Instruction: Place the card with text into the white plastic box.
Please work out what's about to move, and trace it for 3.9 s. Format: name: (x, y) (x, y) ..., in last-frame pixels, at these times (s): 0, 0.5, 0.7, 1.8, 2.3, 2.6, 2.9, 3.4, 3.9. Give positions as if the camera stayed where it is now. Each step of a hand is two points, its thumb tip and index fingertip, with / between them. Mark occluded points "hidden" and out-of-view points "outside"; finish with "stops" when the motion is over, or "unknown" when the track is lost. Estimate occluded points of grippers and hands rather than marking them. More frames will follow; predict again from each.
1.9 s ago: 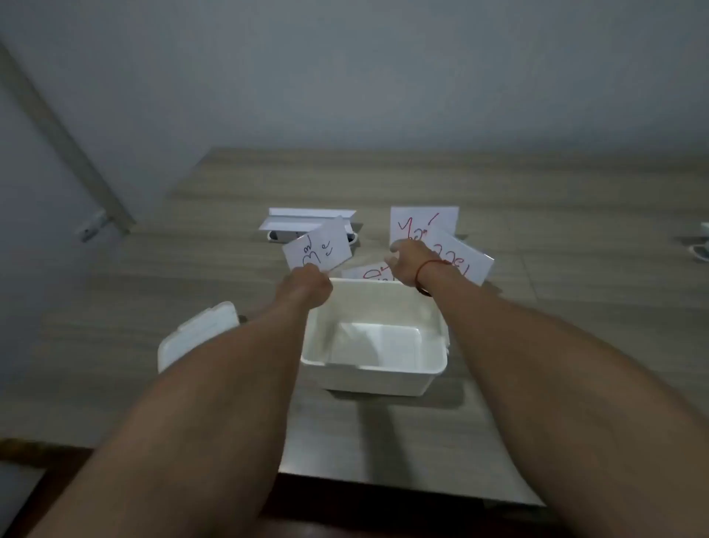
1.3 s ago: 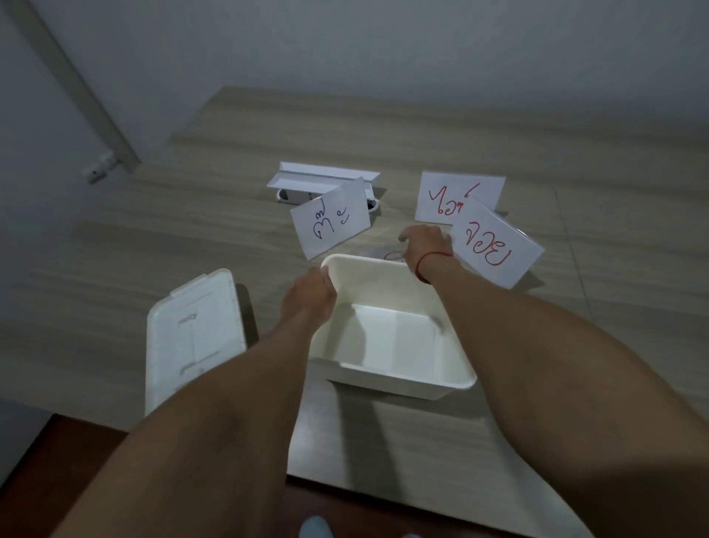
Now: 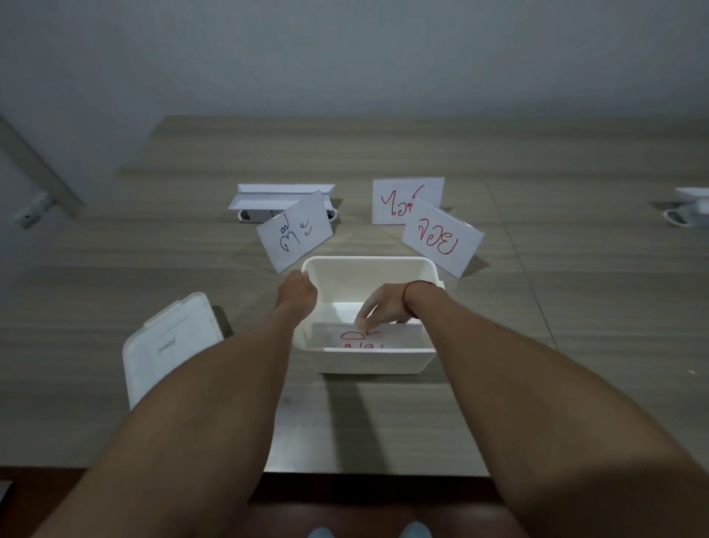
white plastic box: (366, 314) (386, 283) (387, 269) (385, 275) (371, 272) (348, 276) (320, 279) stops
card with red text มิน: (363, 338) (381, 301) (381, 301) (381, 301) hidden hidden hidden hidden hidden
card with red text จอย: (441, 237) (430, 214) (433, 212) (399, 204) (372, 289) (332, 296) stops
card with dark blue text: (296, 232) (296, 232) (296, 232) (296, 232) (296, 232) (296, 232) (296, 232) (282, 229) (276, 196)
left hand: (302, 272)/(304, 278) (319, 245)/(318, 255) (323, 231)/(320, 244) (319, 251)/(314, 247) (305, 247)/(307, 249) (278, 256)/(281, 257) (256, 258)/(256, 271) (257, 252)/(259, 276) (259, 258)/(256, 267)
right hand: (360, 328)/(358, 328) (442, 223)/(439, 225) (447, 222)/(454, 214) (423, 176)/(419, 183) (389, 285)/(386, 290) (359, 233)/(364, 232) (315, 219)/(317, 210) (302, 215)/(292, 207) (292, 182)/(279, 176)

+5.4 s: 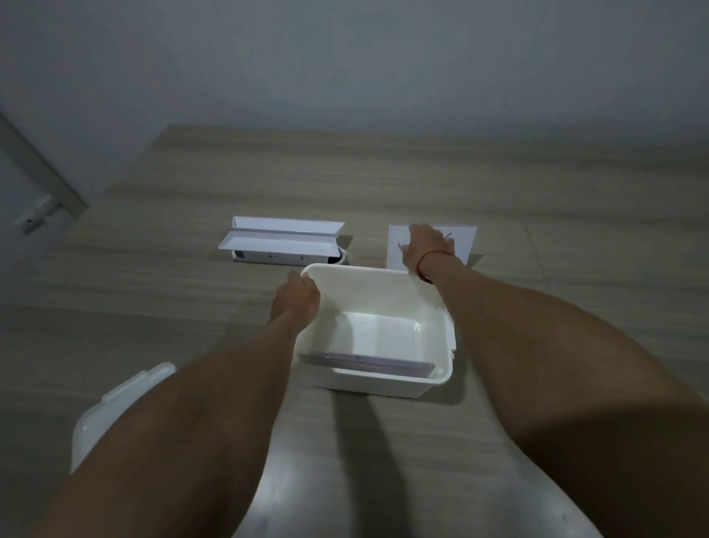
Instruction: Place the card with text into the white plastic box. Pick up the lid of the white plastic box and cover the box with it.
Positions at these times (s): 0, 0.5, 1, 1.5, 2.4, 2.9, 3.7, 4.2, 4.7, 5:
white plastic box: (376, 331) (390, 295) (387, 307) (372, 331) (367, 361) stops
white plastic lid: (113, 407) (113, 407) (113, 407) (113, 407) (113, 407) (113, 407) outside (100, 243) (222, 201) (352, 237)
card with red text ไอซ์: (434, 246) (436, 246) (416, 201) (385, 280) (366, 340) hidden hidden hidden hidden hidden
left hand: (302, 273)/(296, 283) (316, 254)/(310, 266) (312, 276)/(304, 280) (308, 293)/(303, 289) (277, 294)/(273, 302) (51, 413)/(46, 432) outside (29, 277)/(59, 274) (161, 207)/(155, 220) (289, 207)/(271, 242)
right hand: (405, 244)/(414, 234) (418, 232)/(413, 227) (409, 174)/(392, 160) (377, 229)/(365, 231) (336, 291)/(345, 291) (147, 378)/(177, 357) (79, 181)/(41, 206) (157, 159)/(135, 182) (288, 158)/(318, 180) (416, 195)/(430, 217)

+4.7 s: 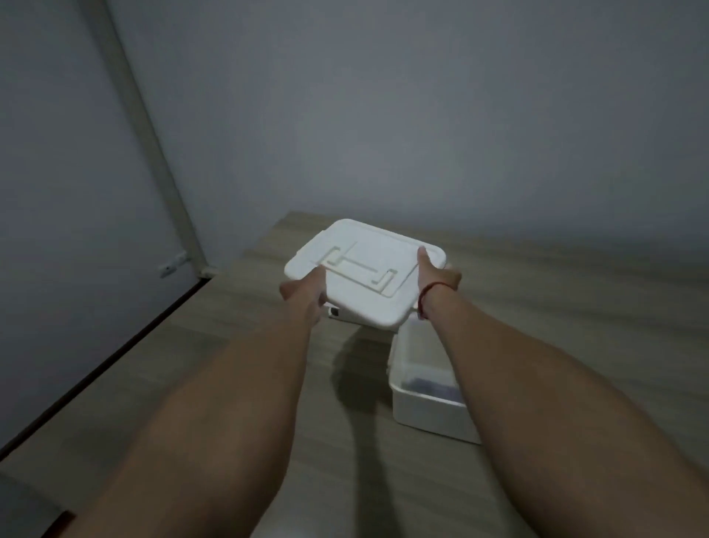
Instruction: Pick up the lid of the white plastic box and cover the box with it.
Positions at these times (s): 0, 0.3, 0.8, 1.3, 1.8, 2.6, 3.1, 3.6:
white plastic lid: (364, 270) (447, 307) (471, 353) (460, 363) stops
left hand: (330, 269)/(315, 276) (408, 279)/(382, 303) (420, 322)/(400, 331) (409, 330)/(396, 340) (405, 336)/(385, 355) (402, 340)/(396, 353) (403, 340)/(397, 353) (423, 371)/(408, 358)
right hand: (416, 248)/(428, 264) (500, 282)/(509, 301) (532, 349)/(548, 361) (524, 363)/(537, 373) (516, 363)/(524, 384) (519, 368)/(535, 386) (528, 375)/(528, 377) (494, 396)/(508, 387)

